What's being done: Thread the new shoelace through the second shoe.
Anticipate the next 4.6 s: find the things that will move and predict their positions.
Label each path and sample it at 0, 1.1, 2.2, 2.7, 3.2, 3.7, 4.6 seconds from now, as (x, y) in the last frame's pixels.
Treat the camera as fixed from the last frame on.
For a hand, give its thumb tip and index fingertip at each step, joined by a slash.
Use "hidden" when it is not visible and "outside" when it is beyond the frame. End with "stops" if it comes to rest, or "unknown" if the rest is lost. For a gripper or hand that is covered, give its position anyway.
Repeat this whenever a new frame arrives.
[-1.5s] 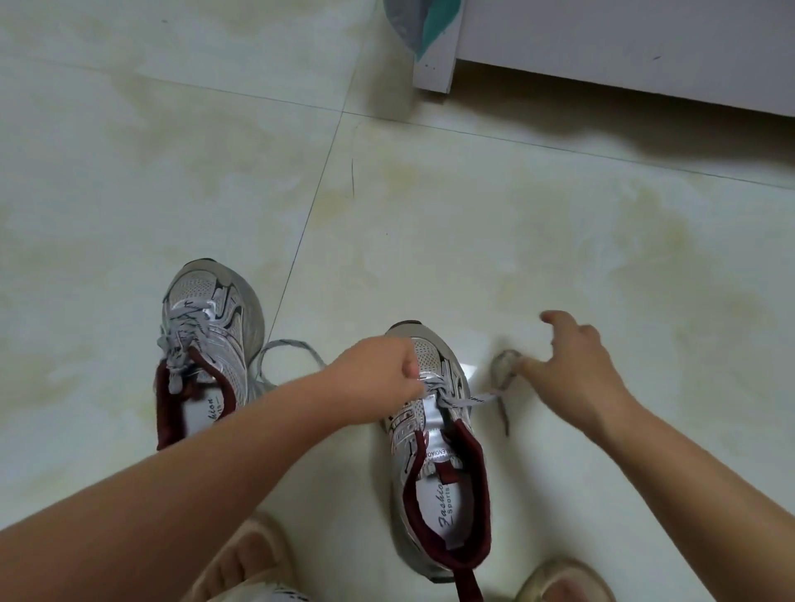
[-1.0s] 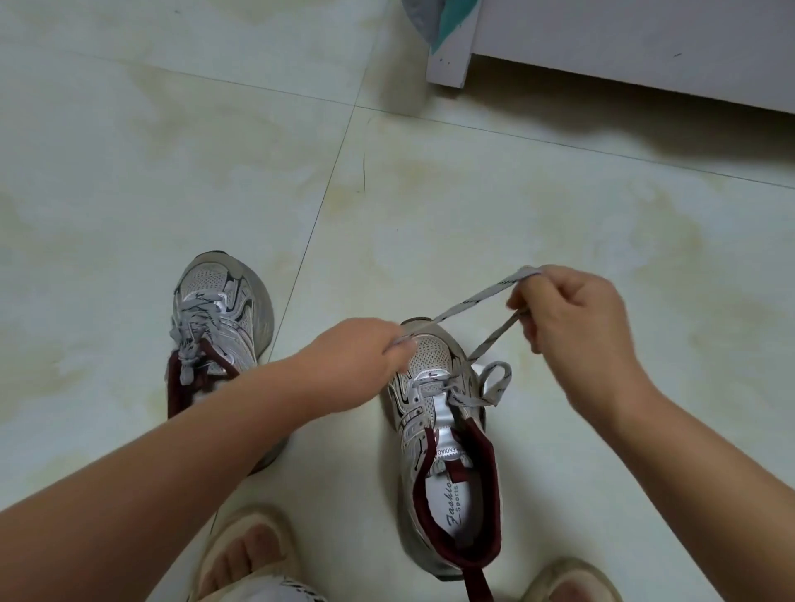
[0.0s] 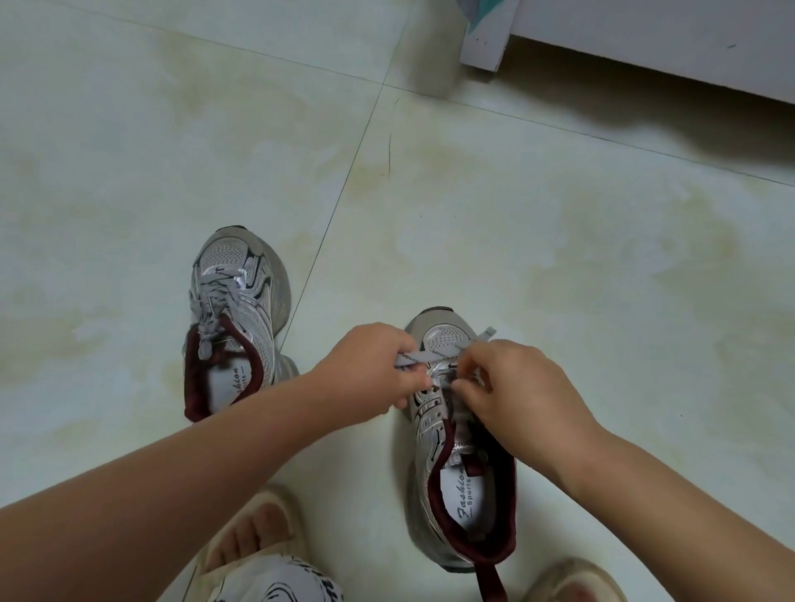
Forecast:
gray sneaker with maroon lining: (460, 441) (455, 438) (465, 406) stops
gray shoelace: (441, 357) (449, 364) (509, 345) (581, 353) (565, 387) (481, 356) (491, 359)
left hand: (431, 376)/(419, 383) (432, 388)/(429, 387) (442, 375)/(432, 367) (465, 372)/(469, 350) (541, 363)/(512, 385) (438, 256)/(433, 264) (469, 368)/(476, 367)
right hand: (449, 368)/(454, 368) (437, 390)/(425, 382) (570, 295)/(583, 313) outside (643, 295)/(634, 300) (526, 368)/(507, 365) (473, 368)/(485, 381)

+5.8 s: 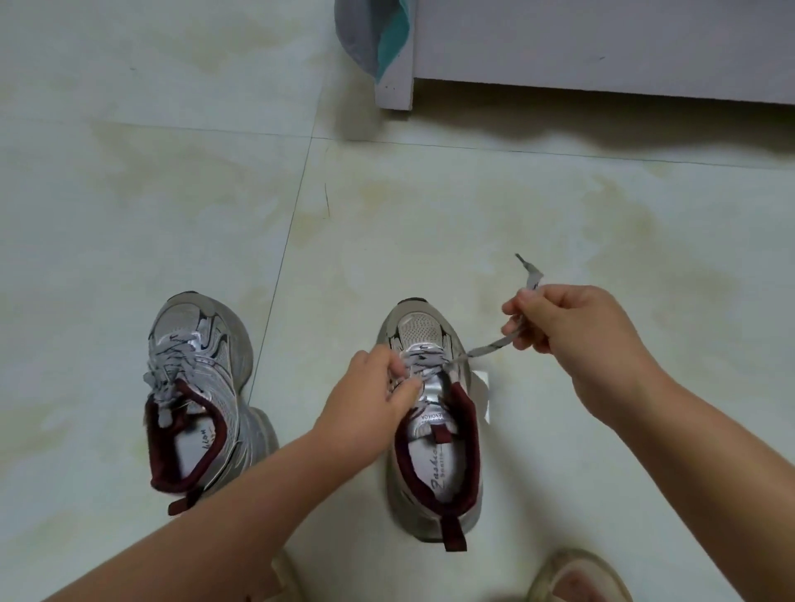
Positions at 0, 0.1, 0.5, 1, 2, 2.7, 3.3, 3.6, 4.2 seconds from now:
gray sneaker with maroon lining: (430, 420) (429, 421) (425, 420) (425, 420) (424, 414) (415, 427) (416, 448) (419, 444) (422, 441)
gray shoelace: (453, 360) (433, 352) (409, 359) (405, 348) (418, 360) (432, 374) (448, 379) (440, 384) (414, 389)
left hand: (417, 371)/(407, 374) (414, 371)/(407, 385) (408, 306)/(407, 326) (423, 333)/(426, 319) (411, 370)/(406, 375) (402, 389)/(381, 349) (424, 423)/(438, 405) (402, 354)/(412, 362) (349, 370)/(335, 343)
right hand: (515, 290)/(501, 312) (501, 311)/(513, 296) (410, 359)/(423, 387) (408, 336)/(414, 348) (414, 375)/(407, 379) (497, 272)/(503, 285) (458, 304)/(462, 333) (479, 319)/(481, 318) (457, 394)/(448, 403)

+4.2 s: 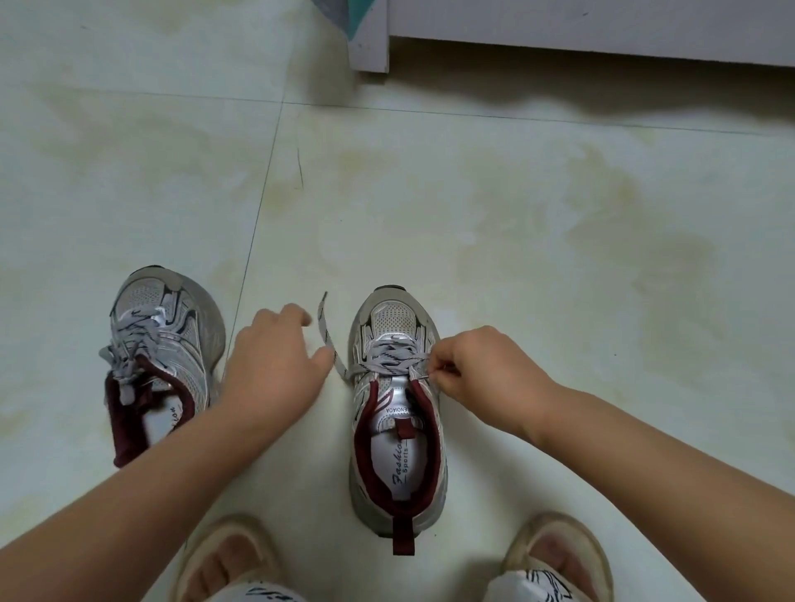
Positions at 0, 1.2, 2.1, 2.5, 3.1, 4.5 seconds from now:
gray sneaker with maroon lining: (396, 410) (393, 407) (387, 411) (379, 410) (385, 398) (379, 394)
gray shoelace: (390, 359) (390, 353) (379, 340) (374, 349) (384, 346) (370, 347)
left hand: (323, 341)/(308, 315) (399, 377)/(402, 382) (379, 333)/(358, 319) (379, 382)/(375, 340) (379, 365)/(366, 345) (360, 373)/(352, 368)
right hand: (433, 363)/(425, 372) (404, 364)/(404, 365) (410, 380)/(383, 373) (389, 350)/(382, 376) (452, 310)/(466, 289) (372, 348)/(399, 373)

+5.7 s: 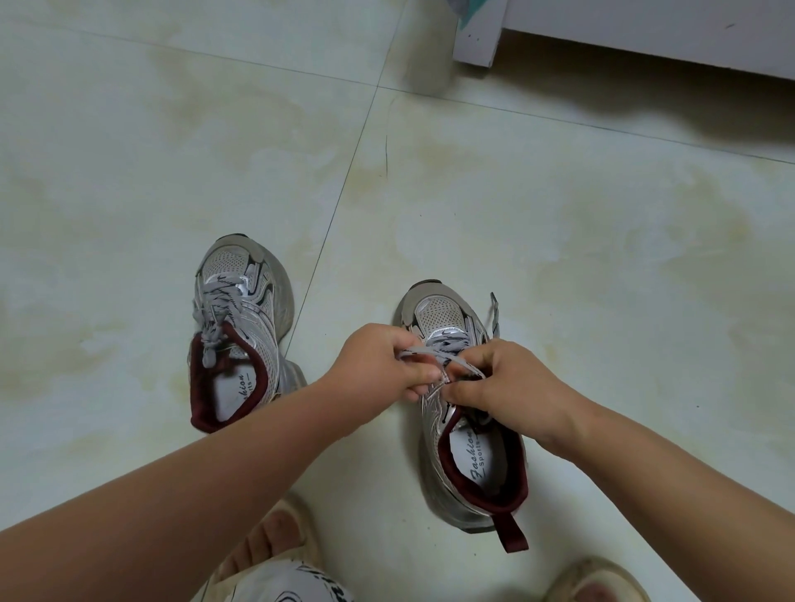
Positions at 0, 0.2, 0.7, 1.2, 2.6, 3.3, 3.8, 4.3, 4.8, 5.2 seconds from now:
gray sneaker with maroon lining: (461, 407) (460, 407) (461, 407) (458, 408) (458, 425) (453, 424) (465, 424) (464, 419) stops
gray shoelace: (447, 354) (446, 357) (452, 348) (445, 354) (480, 382) (488, 356) (484, 364) (450, 372) (458, 361) (458, 359)
left hand: (435, 373)/(438, 373) (425, 381)/(432, 370) (442, 366)/(438, 364) (453, 385)/(443, 361) (435, 376)/(433, 368) (472, 357)/(477, 357) (471, 336)/(470, 365) (381, 353)/(384, 322) (470, 386)/(470, 389) (461, 388)/(457, 392)
right hand: (439, 392)/(450, 397) (437, 392)/(446, 398) (458, 383)/(461, 397) (453, 373)/(457, 392) (573, 283)/(573, 311) (592, 264)/(584, 278) (584, 280)/(569, 287) (506, 370)/(487, 371) (482, 371)/(465, 372) (472, 376)/(465, 385)

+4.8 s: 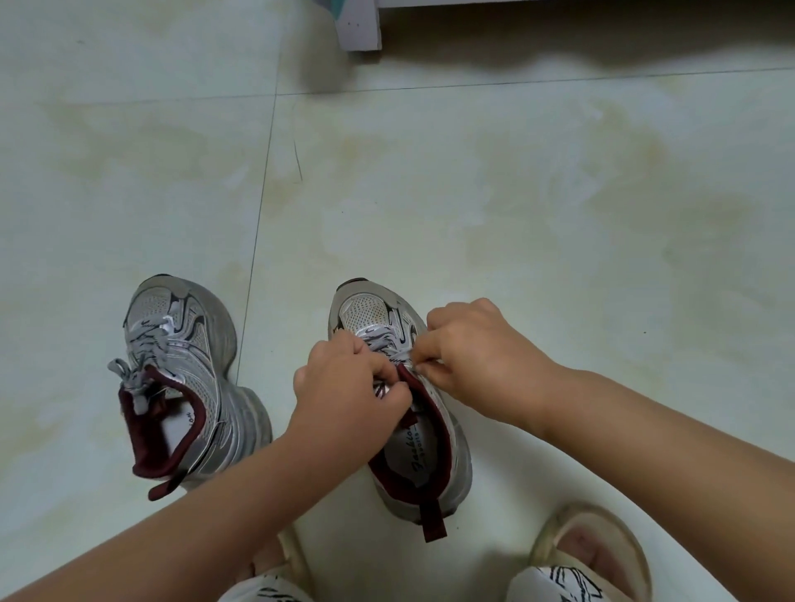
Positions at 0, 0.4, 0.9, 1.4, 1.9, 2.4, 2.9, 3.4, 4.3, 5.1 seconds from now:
gray sneaker with maroon lining: (397, 397) (398, 400) (393, 407) (388, 415) (389, 405) (381, 411) (378, 410) (374, 408) (382, 407) (380, 410)
gray shoelace: (385, 346) (386, 345) (372, 367) (368, 370) (379, 359) (357, 361) (361, 347) (352, 356) (361, 352) (355, 369)
left hand: (402, 368)/(405, 371) (397, 372)/(394, 377) (372, 417)/(356, 427) (365, 389)/(358, 392) (346, 399)/(350, 383) (356, 355)/(345, 365) (348, 373)/(337, 383) (342, 373)/(340, 386) (360, 383)/(345, 398) (351, 398)/(342, 389)
right hand: (407, 350)/(397, 355) (402, 357)/(399, 368) (404, 377)/(398, 350) (398, 372)/(390, 380) (439, 307)/(433, 337) (349, 358)/(357, 367) (364, 316)/(376, 332) (359, 387)/(359, 405) (356, 397)/(359, 394) (401, 301)/(413, 327)

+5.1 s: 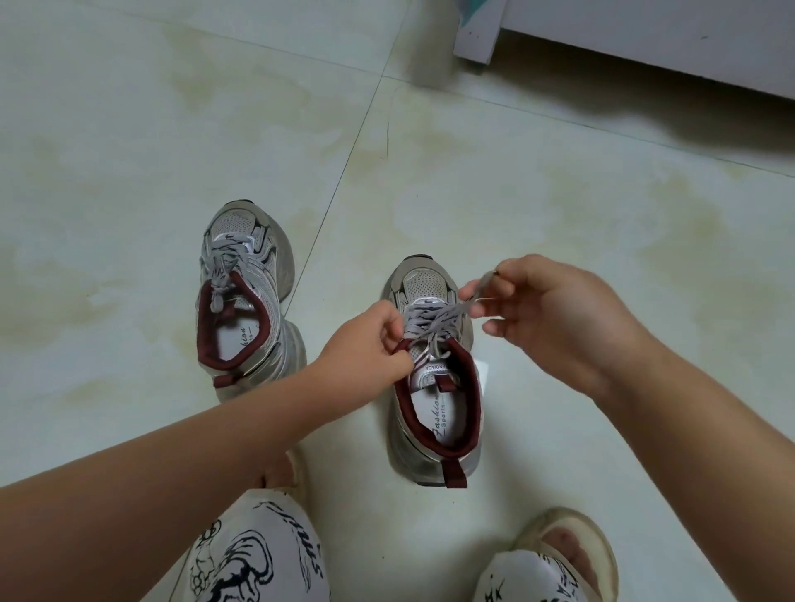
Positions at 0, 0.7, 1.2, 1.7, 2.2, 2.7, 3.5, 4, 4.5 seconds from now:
gray sneaker with maroon lining: (430, 370) (441, 366) (447, 365) (447, 365) (458, 364) (448, 365) (446, 366) (442, 371) (430, 372)
gray shoelace: (437, 320) (460, 295) (460, 308) (457, 320) (459, 320) (464, 322) (456, 320) (453, 324) (431, 327)
left hand: (405, 354)/(403, 341) (448, 329)/(431, 333) (443, 308)/(442, 324) (447, 310)/(446, 289) (476, 306)/(457, 327) (469, 356)/(458, 364) (464, 360)/(466, 361) (451, 359)/(447, 362) (417, 337)/(421, 326)
right hand: (491, 275)/(507, 295) (483, 253)/(483, 266) (486, 267)/(492, 272) (493, 317)/(496, 314) (491, 326)/(485, 328) (492, 346)/(486, 345) (470, 341)/(480, 344) (463, 357)/(460, 321) (447, 327)/(446, 356)

